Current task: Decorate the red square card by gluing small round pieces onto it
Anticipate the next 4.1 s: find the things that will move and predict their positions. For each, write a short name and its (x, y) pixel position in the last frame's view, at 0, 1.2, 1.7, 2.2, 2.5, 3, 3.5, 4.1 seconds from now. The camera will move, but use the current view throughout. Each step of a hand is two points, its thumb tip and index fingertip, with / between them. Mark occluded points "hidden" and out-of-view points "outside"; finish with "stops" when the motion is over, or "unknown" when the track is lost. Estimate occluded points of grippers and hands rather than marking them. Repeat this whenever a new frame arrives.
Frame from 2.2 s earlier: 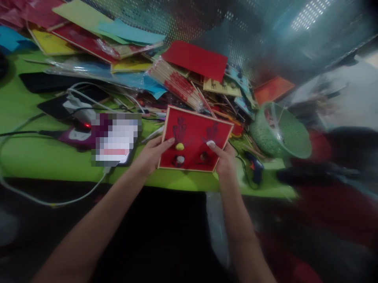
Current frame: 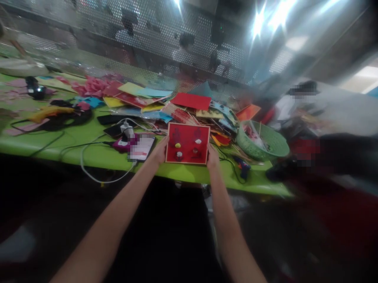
red square card: (188, 144) (191, 142) (190, 148) (189, 154) (185, 154) stops

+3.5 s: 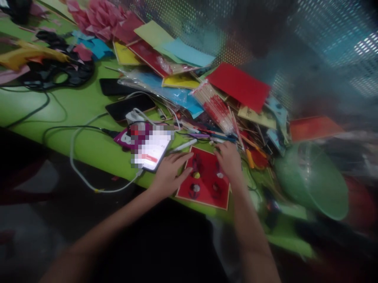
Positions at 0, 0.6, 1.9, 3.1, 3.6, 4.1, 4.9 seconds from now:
small dark green round piece: hidden (223, 149) (212, 155) stops
left hand: (190, 167)/(193, 154) (216, 155)/(219, 143) (212, 154)/(211, 150) (211, 155)/(212, 149) (212, 157)/(214, 152) stops
right hand: (216, 150)/(213, 146) (223, 154)/(226, 150) (218, 158)/(215, 159) (213, 157)/(213, 157) (211, 160)/(211, 163) stops

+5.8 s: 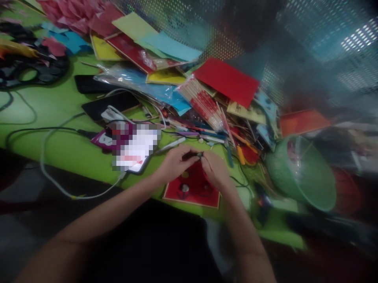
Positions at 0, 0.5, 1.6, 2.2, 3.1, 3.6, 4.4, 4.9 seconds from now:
left hand: (197, 157)/(201, 153) (198, 157)/(200, 153) (197, 157)/(201, 154) (197, 157)/(203, 152) (196, 156)/(201, 150) (197, 153)/(200, 148) (199, 159)/(203, 151) (199, 155)/(202, 144)
right hand: (201, 157)/(199, 163) (202, 156)/(200, 164) (201, 157)/(199, 162) (204, 158)/(205, 166) (202, 156)/(199, 161) (201, 155)/(201, 161) (204, 158)/(206, 165) (211, 151)/(207, 152)

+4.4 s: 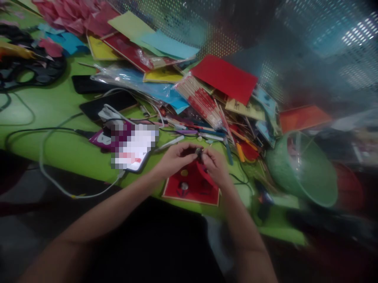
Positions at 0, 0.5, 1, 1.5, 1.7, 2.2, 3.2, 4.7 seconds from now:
small dark green round piece: (199, 153) (198, 148) (193, 146) (193, 149) (195, 148) (196, 150) (201, 149) (199, 163)
left hand: (197, 156)/(201, 148) (197, 152)/(201, 141) (193, 148)/(196, 139) (194, 149)/(197, 141) (195, 152)/(199, 141) (198, 155)/(198, 147) (196, 155)/(201, 145) (192, 146)/(192, 136)
right hand: (203, 155)/(204, 162) (209, 148)/(205, 149) (252, 201)/(245, 200) (263, 239)/(259, 231) (262, 208)/(255, 202) (199, 151)/(200, 150) (208, 150)/(205, 150) (196, 167)/(200, 161)

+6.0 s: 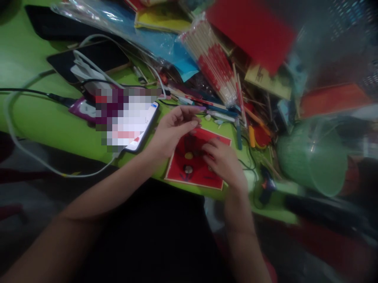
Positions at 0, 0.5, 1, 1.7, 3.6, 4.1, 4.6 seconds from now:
left hand: (198, 123)/(198, 112) (172, 100)/(181, 109) (211, 141)/(208, 147) (213, 146)/(208, 149) unknown
right hand: (205, 155)/(199, 152) (223, 139)/(219, 144) (235, 132)/(230, 143) (236, 131)/(238, 118) unknown

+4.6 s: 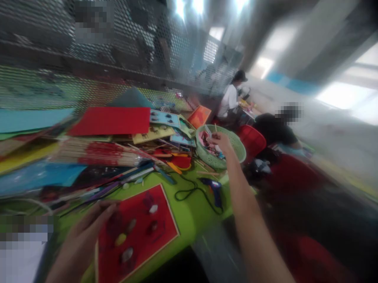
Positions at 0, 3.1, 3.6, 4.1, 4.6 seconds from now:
small pale blue piece: hidden hidden hidden (171, 141) (112, 170)
left hand: (118, 204)/(117, 202) (124, 180)/(123, 176) (124, 180)/(123, 175) (125, 181)/(130, 173) (110, 180)/(117, 171)
right hand: (208, 139)/(208, 137) (216, 154)/(215, 154) (209, 149)/(212, 148) (177, 143)/(180, 141) (119, 178)/(114, 179)

